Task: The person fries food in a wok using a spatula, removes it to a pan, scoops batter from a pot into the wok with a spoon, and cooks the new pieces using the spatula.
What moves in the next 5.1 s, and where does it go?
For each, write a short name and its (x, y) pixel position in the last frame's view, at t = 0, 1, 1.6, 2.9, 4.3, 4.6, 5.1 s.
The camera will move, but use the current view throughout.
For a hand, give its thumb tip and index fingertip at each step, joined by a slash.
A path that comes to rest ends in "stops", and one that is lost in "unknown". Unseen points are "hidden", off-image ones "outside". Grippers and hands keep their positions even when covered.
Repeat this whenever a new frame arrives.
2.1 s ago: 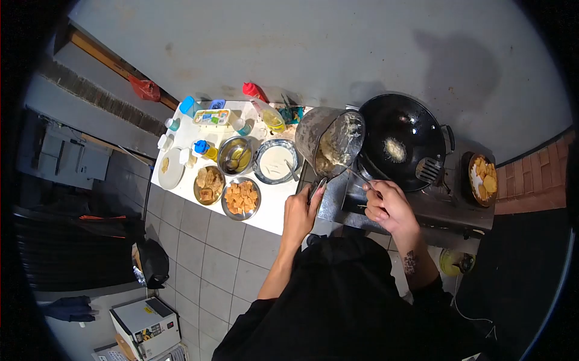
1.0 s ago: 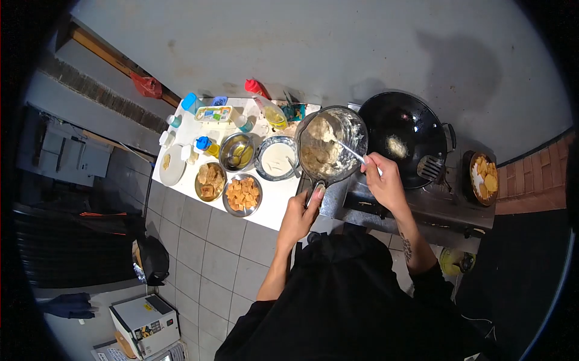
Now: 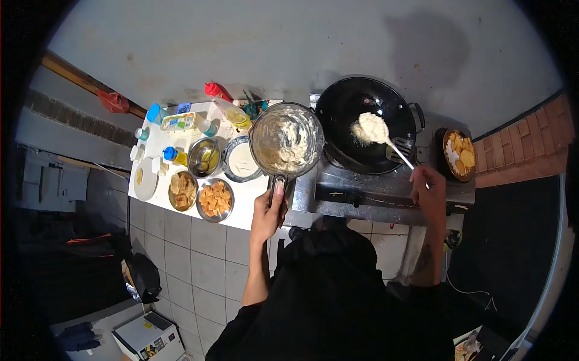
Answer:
steel saucepan of batter: (286, 140) (275, 146) (305, 153) (274, 165) (263, 168) (263, 168) (263, 163)
metal spoon: (394, 147) (384, 135) (388, 135) (298, 192) (294, 185) stops
slotted metal spatula: (401, 150) (401, 150) (401, 150) (399, 150) (389, 109) (378, 111) (382, 118)
left hand: (280, 187)/(285, 204) (273, 195)/(279, 211) (296, 196)/(297, 214) (269, 210)/(277, 226) (273, 212)/(286, 225) (272, 210)/(284, 226) (271, 207)/(284, 221)
right hand: (413, 173)/(411, 181) (403, 154)/(403, 159) (415, 155)/(411, 166) (426, 185)/(433, 171) (413, 92)/(414, 94) stops

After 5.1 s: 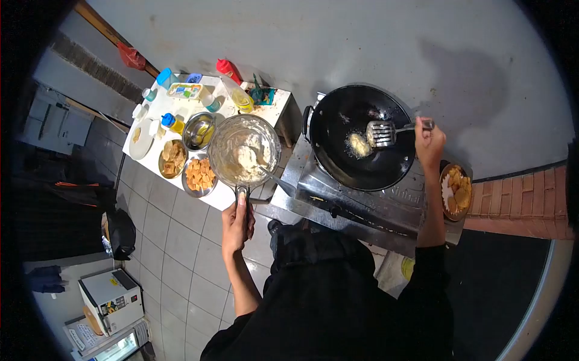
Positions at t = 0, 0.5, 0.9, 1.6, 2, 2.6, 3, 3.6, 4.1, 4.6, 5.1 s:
steel saucepan of batter: (244, 151) (244, 151) (243, 151) (243, 150) (243, 150) (238, 151) (238, 150) (238, 148) (234, 148) (242, 139) (258, 128)
metal spoon: (271, 176) (272, 176) (271, 175) (271, 175) (271, 175) (265, 174) (266, 174) (265, 173) (262, 172) (267, 165) (281, 158)
slotted metal spatula: (381, 134) (377, 135) (384, 130) (385, 123) (385, 136) (373, 144) (368, 147) (383, 131) (381, 135) (393, 147) (395, 177)
left hand: (241, 196)/(251, 213) (241, 196)/(251, 213) (239, 196)/(250, 213) (240, 195)/(250, 213) (239, 195)/(249, 212) (235, 195)/(246, 214) (235, 195)/(245, 212) (234, 193)/(245, 210) (232, 192)/(242, 209) (236, 185)/(246, 203) (247, 177)/(255, 194)
right hand: (419, 118)/(421, 122) (414, 120)/(416, 124) (417, 122)/(418, 124) (418, 125)/(419, 126) (415, 126)/(418, 130) (410, 124)/(412, 131) (415, 129)/(414, 136) (414, 113)/(418, 121) (417, 130)/(418, 134) (432, 174)/(434, 166) (433, 223)/(437, 215)

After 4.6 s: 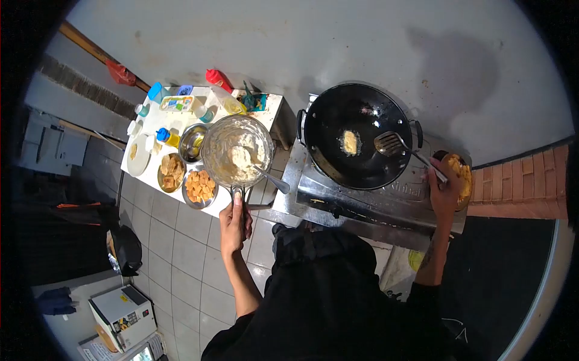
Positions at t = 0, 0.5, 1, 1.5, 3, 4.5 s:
steel saucepan of batter: (237, 151) (252, 139) (293, 134) (320, 147) (306, 144) (330, 137)
metal spoon: (264, 174) (278, 166) (318, 171) (338, 171) (315, 177) (354, 169)
slotted metal spatula: (389, 143) (394, 172) (391, 166) stops
left hand: (236, 197)/(248, 214) (245, 189)/(255, 204) (275, 189)/(280, 205) (302, 201)/(293, 217) (277, 195)/(272, 206) (304, 185)/(300, 202)
right hand: (430, 169)/(431, 160) (436, 216)/(439, 207) (424, 203)/(430, 192) (358, 184)/(353, 187) (333, 189)/(324, 199) (371, 183)/(365, 195)

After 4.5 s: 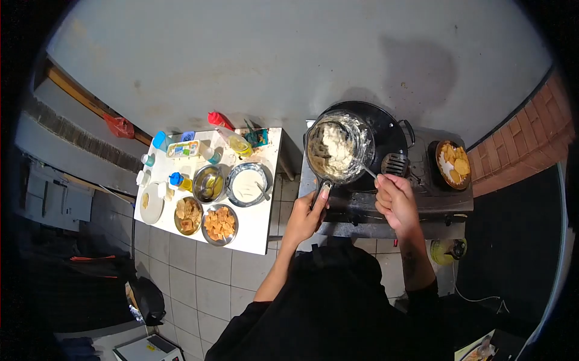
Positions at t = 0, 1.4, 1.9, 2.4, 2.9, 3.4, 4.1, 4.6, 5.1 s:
steel saucepan of batter: (339, 147) (259, 149) (261, 149) (258, 149) (259, 148) (259, 148) (268, 147) (274, 148) (272, 150)
metal spoon: (365, 168) (379, 151) (377, 155) (380, 156) (377, 157) (380, 157) (390, 149) (389, 152) (379, 156)
left hand: (326, 191)/(325, 209) (263, 196)/(272, 209) (260, 197)/(270, 211) (260, 197)/(269, 211) (261, 196)/(269, 211) (261, 197)/(269, 210) (266, 196)/(273, 209) (269, 194)/(277, 210) (269, 197)/(277, 213)
right hand: (381, 176)/(379, 187) (388, 166)/(389, 161) (388, 170)/(389, 165) (387, 175)/(389, 169) (385, 175)/(387, 170) (389, 175)/(390, 173) (405, 163)/(402, 167) (402, 166)/(400, 169) (389, 169)/(391, 165)

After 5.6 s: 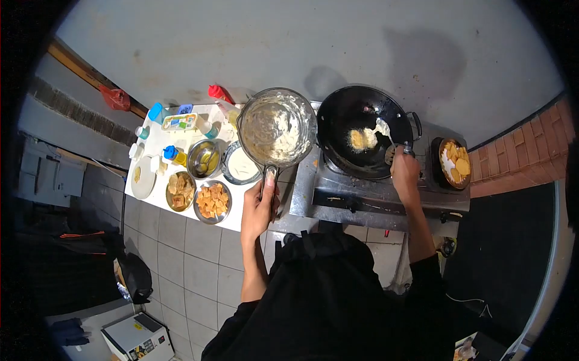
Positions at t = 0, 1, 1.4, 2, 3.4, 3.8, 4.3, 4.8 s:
steel saucepan of batter: (278, 127) (302, 144) (242, 177) (218, 195) (235, 200) stops
metal spoon: (390, 138) (318, 151) (240, 201) (222, 216) (247, 213) (254, 215) (249, 190) hidden
left hand: (271, 177)/(276, 195) (282, 194)/(281, 207) (232, 221)/(235, 232) (216, 237)/(218, 244) (231, 232)/(241, 244) (246, 232)/(244, 241) (218, 209)/(216, 207) (309, 129)/(304, 127)
right hand: (397, 156)/(398, 155) (341, 176)/(341, 178) (260, 205)/(266, 209) (239, 222)/(246, 223) (257, 219)/(263, 222) (267, 217)/(276, 210) (385, 202)/(388, 197) (427, 187)/(430, 178)

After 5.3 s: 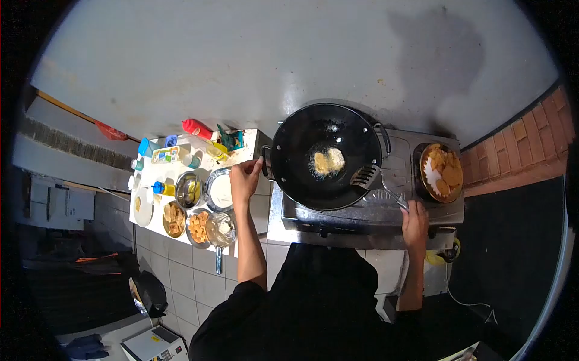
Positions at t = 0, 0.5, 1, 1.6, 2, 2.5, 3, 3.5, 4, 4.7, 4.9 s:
slotted metal spatula: (365, 177) (360, 132) (324, 159) (324, 158) (326, 154) (316, 159) (323, 162) (308, 164) (320, 166) (311, 179) (309, 175)
golden oval fritter: (321, 163) (321, 163) (321, 163) (321, 163) (321, 163) (306, 167) (301, 169) (291, 174) (301, 171) (303, 163) (303, 163)
pale batter fritter: (336, 160) (336, 160) (336, 160) (331, 163) (327, 165) (322, 165) (316, 164) stops
right hand: (405, 208)/(409, 203) (402, 186)/(409, 182) (353, 174)/(355, 171) (335, 167)/(339, 163) (344, 168)/(347, 164) (331, 168)/(336, 164) (335, 168)/(338, 166) (337, 172)/(338, 174) (348, 175)/(350, 174) (357, 168)/(353, 183) (360, 165)/(354, 179)

